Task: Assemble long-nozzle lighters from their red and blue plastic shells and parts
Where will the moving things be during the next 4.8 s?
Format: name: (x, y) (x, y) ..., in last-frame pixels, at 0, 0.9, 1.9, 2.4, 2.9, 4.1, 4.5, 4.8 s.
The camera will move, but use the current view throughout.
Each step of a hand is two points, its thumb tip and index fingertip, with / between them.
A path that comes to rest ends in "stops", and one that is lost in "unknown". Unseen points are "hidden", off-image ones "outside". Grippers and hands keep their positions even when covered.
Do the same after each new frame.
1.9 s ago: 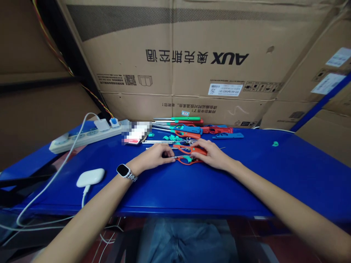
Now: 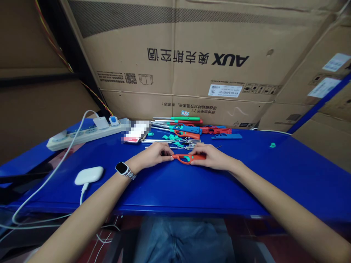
red lighter shell half (cover): (194, 158) (193, 158) (188, 153) (187, 154) (189, 159) (192, 152) (203, 154) (203, 154)
red lighter body with metal nozzle and green trigger: (187, 160) (187, 160) (184, 155) (183, 156) (184, 160) (183, 161) (177, 160) (178, 160)
left hand: (175, 159)/(175, 158) (175, 159)/(176, 157) (174, 155)/(172, 152) (173, 155)/(172, 154) (173, 160)/(173, 158) (166, 160)/(166, 159) (167, 157)/(167, 158) (169, 157)/(168, 157)
right hand: (190, 164)/(189, 158) (192, 165)/(189, 158) (191, 158)/(194, 156) (191, 159)/(197, 159) (186, 165)/(186, 159) (189, 152)/(188, 149) (173, 158)/(173, 158) (173, 156)/(173, 158)

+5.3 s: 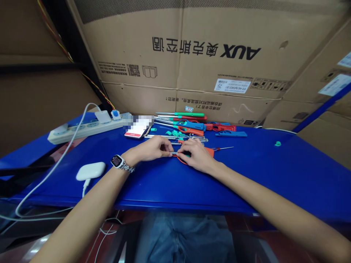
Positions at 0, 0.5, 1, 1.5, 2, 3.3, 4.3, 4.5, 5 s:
red lighter shell half (cover): (208, 151) (208, 151) (208, 151) (208, 151) (208, 151) (200, 148) (196, 157) stops
red lighter body with metal nozzle and green trigger: (183, 157) (186, 158) (186, 159) (186, 158) (187, 159) stops
right hand: (178, 154)/(179, 156) (179, 158)/(178, 158) (177, 160)/(178, 160) (178, 157)/(179, 159) (179, 158)/(180, 161) (199, 151)/(193, 145) (196, 161)/(189, 155) stops

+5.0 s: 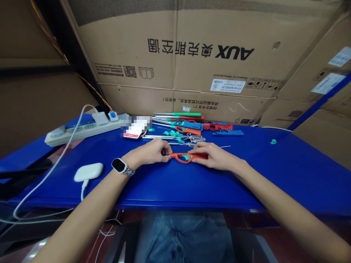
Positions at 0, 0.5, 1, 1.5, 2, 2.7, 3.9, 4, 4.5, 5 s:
red lighter shell half (cover): (193, 156) (193, 157) (188, 154) (188, 155) (187, 155) (187, 153) (188, 155) (188, 155) (190, 148) (192, 148)
left hand: (169, 159)/(171, 157) (178, 159)/(175, 157) (176, 157)/(175, 154) (177, 159)/(176, 154) (178, 157)/(177, 156) (179, 154)/(179, 152) (172, 157)/(173, 155) (172, 157)/(173, 155) (173, 157)/(172, 156) (180, 162)/(180, 157)
right hand: (193, 161)/(187, 155) (194, 162)/(190, 156) (193, 159)/(192, 153) (192, 159)/(195, 159) (192, 159)/(198, 161) (190, 159)/(199, 162) (187, 158)/(186, 155) (188, 158)/(186, 155) (192, 149)/(187, 148) (189, 153)/(188, 147)

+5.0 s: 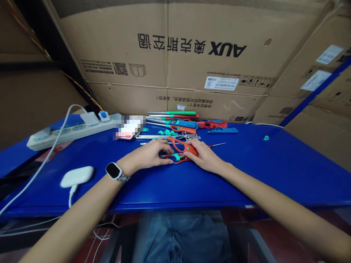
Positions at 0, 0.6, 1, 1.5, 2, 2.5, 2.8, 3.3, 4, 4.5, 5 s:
red lighter shell half (cover): (187, 147) (188, 151) (184, 150) (185, 150) (185, 151) (185, 150) (189, 143) (193, 145) (185, 156) stops
left hand: (175, 162)/(175, 157) (175, 162)/(179, 156) (173, 163)/(177, 157) (171, 155)/(170, 159) (165, 160)/(169, 163) (175, 165)/(177, 156) (176, 164)/(175, 160) (177, 164)/(176, 159) (170, 172)/(170, 151) (171, 170)/(169, 153) (165, 161)/(167, 157)
right hand: (184, 153)/(184, 147) (188, 156)/(188, 156) (184, 156)/(185, 156) (183, 156)/(184, 156) (183, 157)/(185, 155) (183, 157)/(183, 156) (182, 150)/(183, 147) (190, 151)/(190, 141) (184, 164)/(180, 155) stops

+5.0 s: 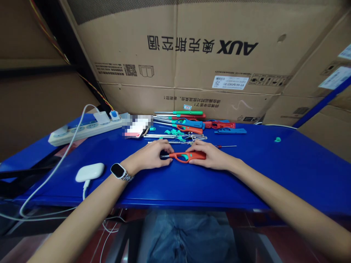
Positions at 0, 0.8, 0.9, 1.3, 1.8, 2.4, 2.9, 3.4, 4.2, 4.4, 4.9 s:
left hand: (171, 160)/(174, 156) (169, 159)/(171, 157) (169, 159)/(171, 157) (174, 157)/(173, 157) (174, 157)/(173, 157) (174, 154)/(172, 154) (173, 155)/(170, 153) (173, 156)/(172, 152) (177, 159)/(178, 153) stops
right hand: (190, 163)/(185, 155) (190, 163)/(184, 154) (190, 163)/(185, 154) (190, 162)/(186, 154) (192, 156)/(186, 151) (191, 158)/(193, 155) (191, 160)/(195, 158) (192, 160)/(198, 160) (191, 159)/(192, 155) (191, 160)/(191, 154) (192, 159)/(191, 151)

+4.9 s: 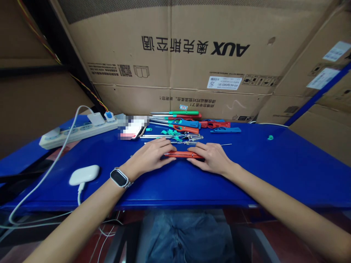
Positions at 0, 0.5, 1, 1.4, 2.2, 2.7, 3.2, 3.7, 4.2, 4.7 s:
red lighter shell half (cover): (185, 153) (187, 156) (188, 156) (188, 151) (191, 149) (185, 149) (185, 152) (185, 149) (188, 147) (195, 144)
right hand: (189, 159)/(187, 151) (187, 162)/(186, 154) (187, 159)/(186, 156) (189, 155)/(188, 152) (190, 154)/(192, 154) (183, 157)/(187, 157) (187, 159)/(186, 159) (184, 157)/(186, 148) (185, 154)/(184, 151) (194, 148)/(195, 142)

